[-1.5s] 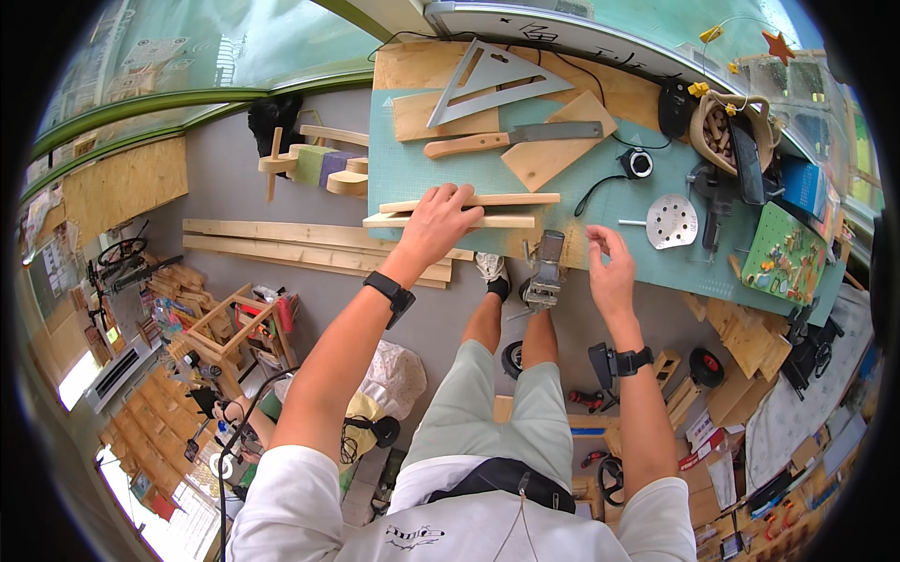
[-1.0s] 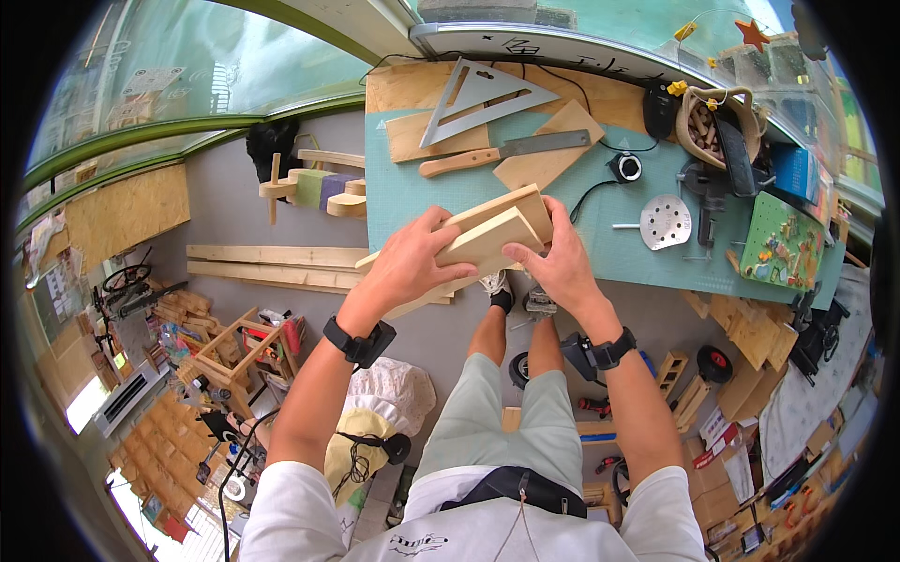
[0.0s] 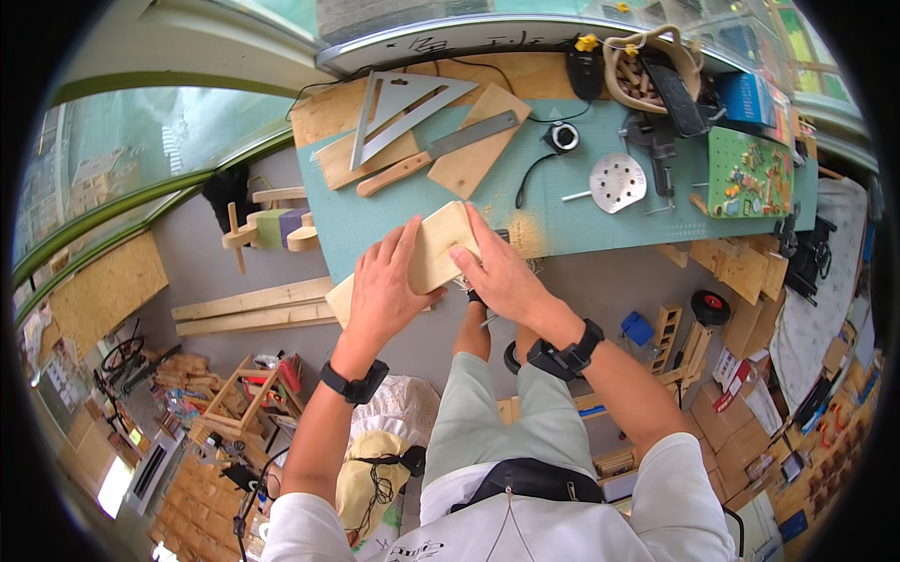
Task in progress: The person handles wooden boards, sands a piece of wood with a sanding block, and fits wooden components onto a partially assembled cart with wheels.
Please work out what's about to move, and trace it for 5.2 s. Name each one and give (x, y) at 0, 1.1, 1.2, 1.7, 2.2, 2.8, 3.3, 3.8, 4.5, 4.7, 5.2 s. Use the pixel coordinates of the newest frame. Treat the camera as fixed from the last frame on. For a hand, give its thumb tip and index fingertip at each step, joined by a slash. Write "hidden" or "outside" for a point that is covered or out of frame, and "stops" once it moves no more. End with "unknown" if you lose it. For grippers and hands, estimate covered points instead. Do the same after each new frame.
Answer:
light wooden board: (411, 263) (378, 361) (457, 380) (602, 392) (638, 358) (601, 415) (564, 436) (575, 518) outside (545, 557) (559, 538)
light wooden board: (419, 273) (390, 370) (462, 389) (585, 400) (621, 362) (585, 416) (551, 437) (565, 516) outside (541, 559) (557, 542)
left hand: (439, 294)/(418, 217) (377, 405)/(356, 360) (437, 418)/(444, 370) (569, 416)/(606, 379) (614, 372)/(640, 347) (575, 426)/(601, 406) (543, 446)/(571, 427) (560, 519)/(586, 516) outside/(546, 548) (532, 558)/(549, 544) (548, 546)/(555, 534)
right hand: (460, 251)/(477, 208) (552, 458)/(553, 451) (558, 467)/(561, 458) (562, 535)/(566, 529) outside outside outside (502, 549)/(494, 552) outside/(563, 561) outside/(569, 554) (584, 537)/(587, 526)

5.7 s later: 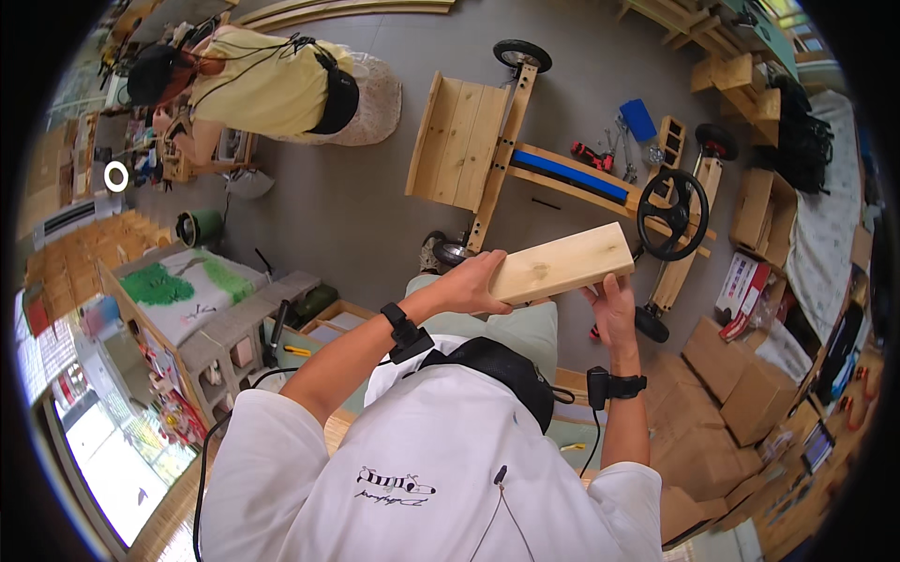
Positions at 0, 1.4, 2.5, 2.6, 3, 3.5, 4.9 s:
light wooden board: (541, 268) (431, 215) (439, 201) stops
light wooden board: (548, 289) (570, 167) (545, 157) stops
left hand: (506, 312)/(505, 259) (435, 209)/(433, 209) (443, 197)/(440, 193) stops
right hand: (604, 275)/(604, 252) (561, 158)/(566, 159) (546, 169)/(548, 146) stops

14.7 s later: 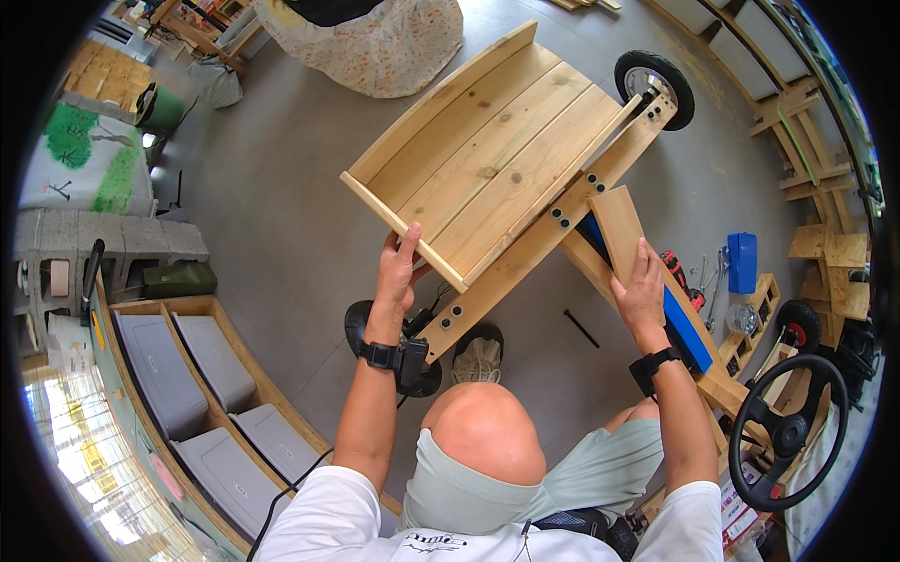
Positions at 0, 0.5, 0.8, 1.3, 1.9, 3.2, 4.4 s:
light wooden board: (626, 247) (627, 249) (627, 248) (627, 247) (626, 248) hidden (638, 262)

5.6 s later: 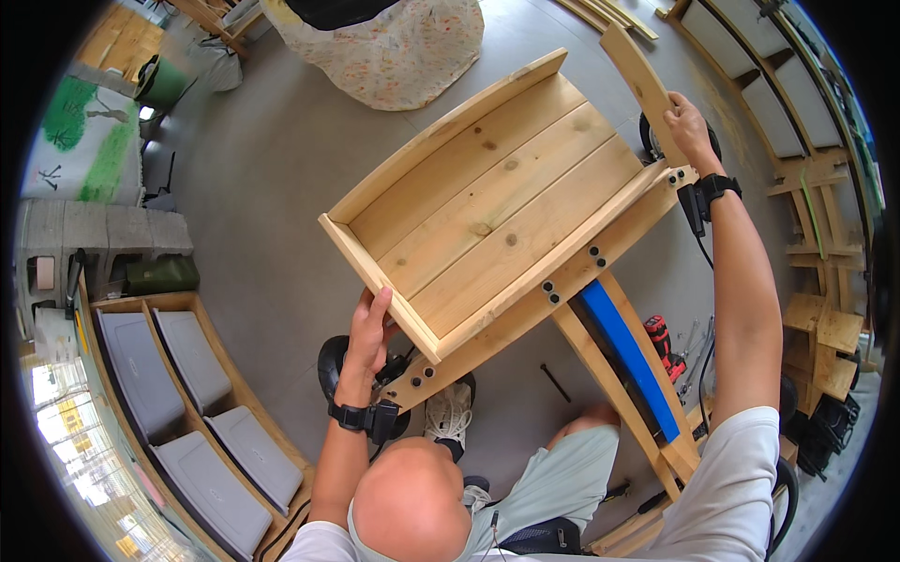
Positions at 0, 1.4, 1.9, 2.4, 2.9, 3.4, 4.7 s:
light wooden board: (650, 91) (615, 109) (613, 106) (613, 104) (614, 105) (613, 106) (642, 68)
left hand: (385, 288)/(389, 276) (383, 288)/(386, 277) (382, 288)/(386, 277) (384, 287)/(388, 277) (383, 288)/(387, 278) (382, 287)/(388, 278) (366, 290)/(375, 289)
right hand: (663, 111)/(665, 94) (633, 126)/(628, 110) (631, 122)/(625, 107) (632, 122)/(626, 106) (631, 121)/(627, 104) (631, 120)/(627, 103) (654, 82)/(654, 68)

